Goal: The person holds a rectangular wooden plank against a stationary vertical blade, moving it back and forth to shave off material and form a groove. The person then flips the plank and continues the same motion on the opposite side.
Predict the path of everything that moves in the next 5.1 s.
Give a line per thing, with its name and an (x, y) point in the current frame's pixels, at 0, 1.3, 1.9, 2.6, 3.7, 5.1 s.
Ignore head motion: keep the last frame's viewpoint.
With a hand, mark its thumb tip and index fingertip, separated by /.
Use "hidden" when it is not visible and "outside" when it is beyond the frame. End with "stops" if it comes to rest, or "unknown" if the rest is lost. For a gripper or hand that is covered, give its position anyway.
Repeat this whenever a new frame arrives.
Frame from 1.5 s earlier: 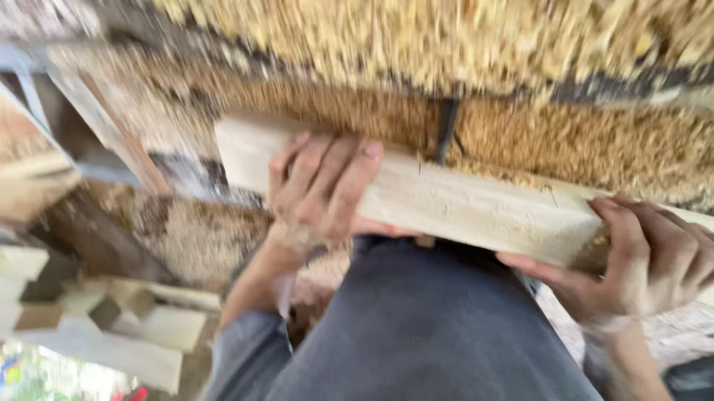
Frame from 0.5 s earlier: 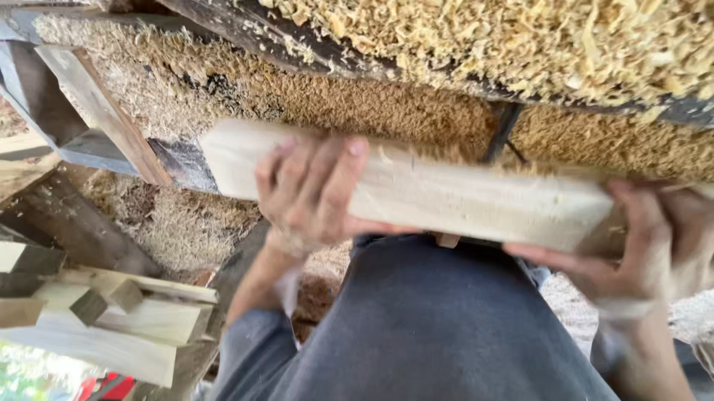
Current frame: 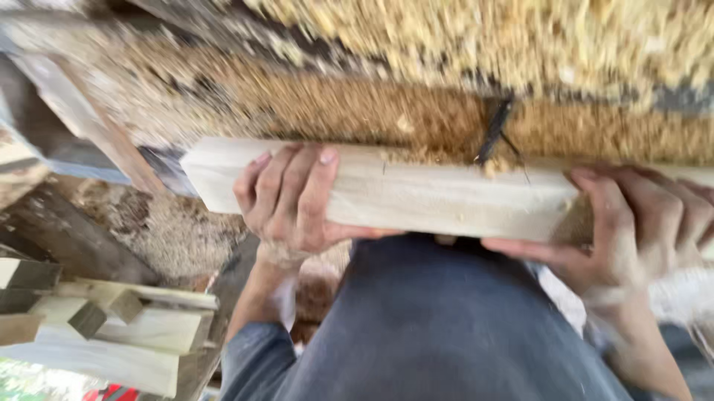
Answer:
long pale wooden plank: (530, 203) (494, 191) (495, 191) (589, 203) (600, 194) (524, 161)
left hand: (388, 223)/(323, 144) (353, 191)/(302, 100) (350, 189)/(320, 92) (458, 212)/(448, 139) (479, 198)/(457, 140) (392, 188)/(327, 114)
right hand: (506, 241)/(597, 186) (471, 220)/(554, 160) (478, 233)/(555, 179) (600, 242)/(683, 182) (594, 239)/(668, 172) (528, 180)/(623, 105)

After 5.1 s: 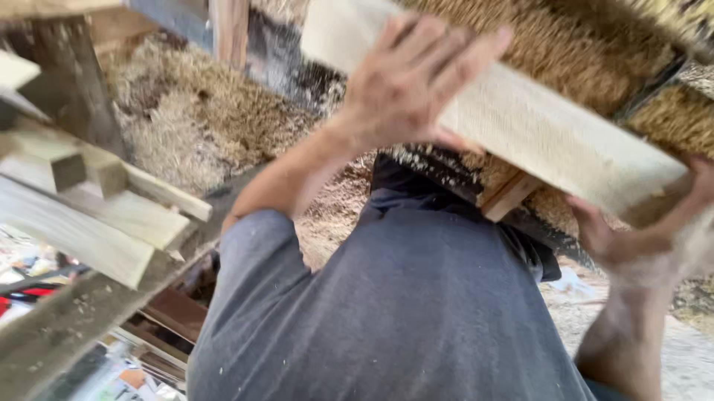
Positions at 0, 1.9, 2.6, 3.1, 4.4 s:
long pale wooden plank: (614, 173) (475, 161) (367, 86) (380, 80) (396, 53)
left hand: (483, 156)/(514, 42) (485, 200)/(475, 104) (481, 205)/(512, 127) (489, 178)/(520, 116) (511, 148)/(547, 81)

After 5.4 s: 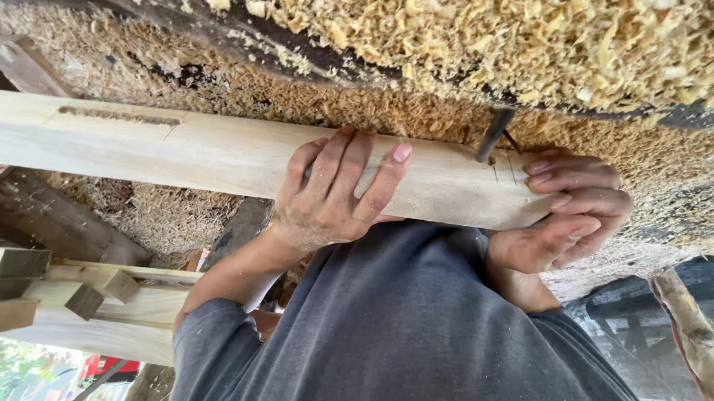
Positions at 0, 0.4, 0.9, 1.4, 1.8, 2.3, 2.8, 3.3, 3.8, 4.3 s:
long pale wooden plank: (245, 158) (248, 154) (248, 153) (252, 158) (252, 155) (246, 151) (259, 160) (262, 155) (259, 153) (269, 162)
left hand: (388, 175)/(403, 143) (388, 167)/(404, 145) (423, 201)/(396, 131) (396, 179)/(410, 147) (398, 170)/(415, 146) (412, 173)/(401, 130) (411, 190)/(421, 152) (415, 179)/(427, 149) (422, 175)/(418, 139) (417, 180)/(434, 158)
right hand: (594, 223)/(569, 199) (609, 227)/(576, 199) (616, 194)/(597, 164) (608, 222)/(585, 198) (627, 225)/(595, 194) (626, 196)/(605, 168) (615, 223)/(599, 196) (635, 233)/(604, 195) (639, 207)/(631, 179) (627, 236)/(609, 200)

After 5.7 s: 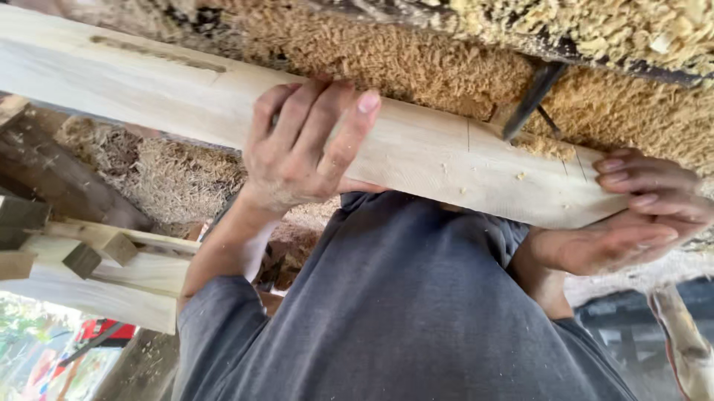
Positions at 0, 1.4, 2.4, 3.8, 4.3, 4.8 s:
long pale wooden plank: (284, 117) (297, 126) (297, 125) (310, 132) (311, 124) (314, 133)
left hand: (384, 193)/(361, 101) (392, 199)/(376, 106) (404, 189)/(381, 96) (417, 192)/(398, 106) (419, 182)/(393, 88) (408, 178)/(401, 118)
right hand: (708, 232)/outside (657, 226)/(662, 199) (701, 254)/(677, 200) (685, 249)/outside (693, 218)/outside (687, 228)/(712, 202)

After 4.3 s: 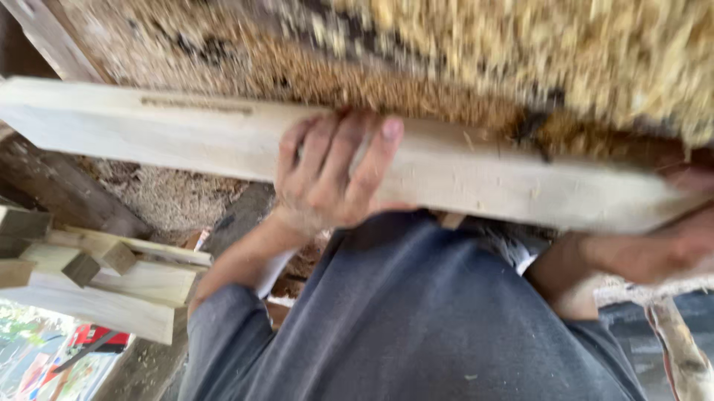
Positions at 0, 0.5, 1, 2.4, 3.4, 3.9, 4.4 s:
long pale wooden plank: (312, 147) (315, 155) (318, 158) (319, 152) (263, 140) (265, 149) (251, 134)
left hand: (416, 207)/(391, 121) (406, 200)/(399, 145) (418, 219)/(410, 143) (408, 209)/(378, 125) (375, 202)/(341, 116) (364, 188)/(326, 109) (348, 192)/(315, 111)
right hand: (682, 245)/outside (677, 255)/(701, 230) (672, 261)/(712, 231) (677, 218)/(710, 205) (647, 184)/(675, 166) (597, 202)/(624, 169) (652, 127)/(658, 156)

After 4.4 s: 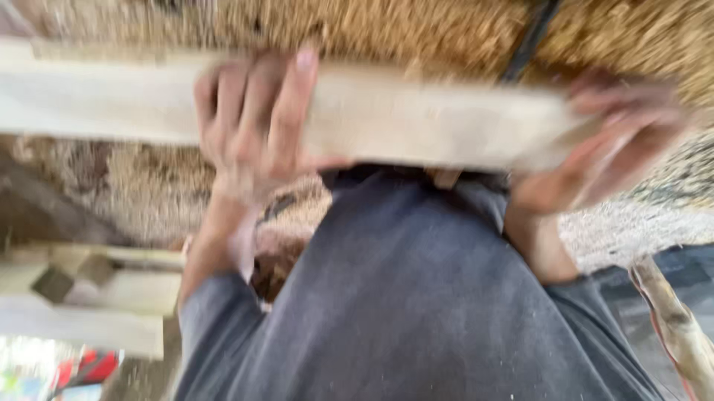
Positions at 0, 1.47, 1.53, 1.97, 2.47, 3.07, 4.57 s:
long pale wooden plank: (234, 102) (300, 96) (303, 95) (296, 95) (286, 101) (285, 86) (233, 69)
left hand: (347, 164)/(305, 68) (424, 159)/(403, 58) (420, 162)/(396, 60) (405, 163)/(378, 60) (401, 152)/(373, 52) (393, 152)/(364, 50) (345, 137)/(298, 33)
right hand: (667, 52)/(676, 82) outside/(710, 102) outside/(705, 104) (702, 136)/outside (686, 130)/(705, 111) (695, 126)/(710, 95) (623, 87)/(637, 74)

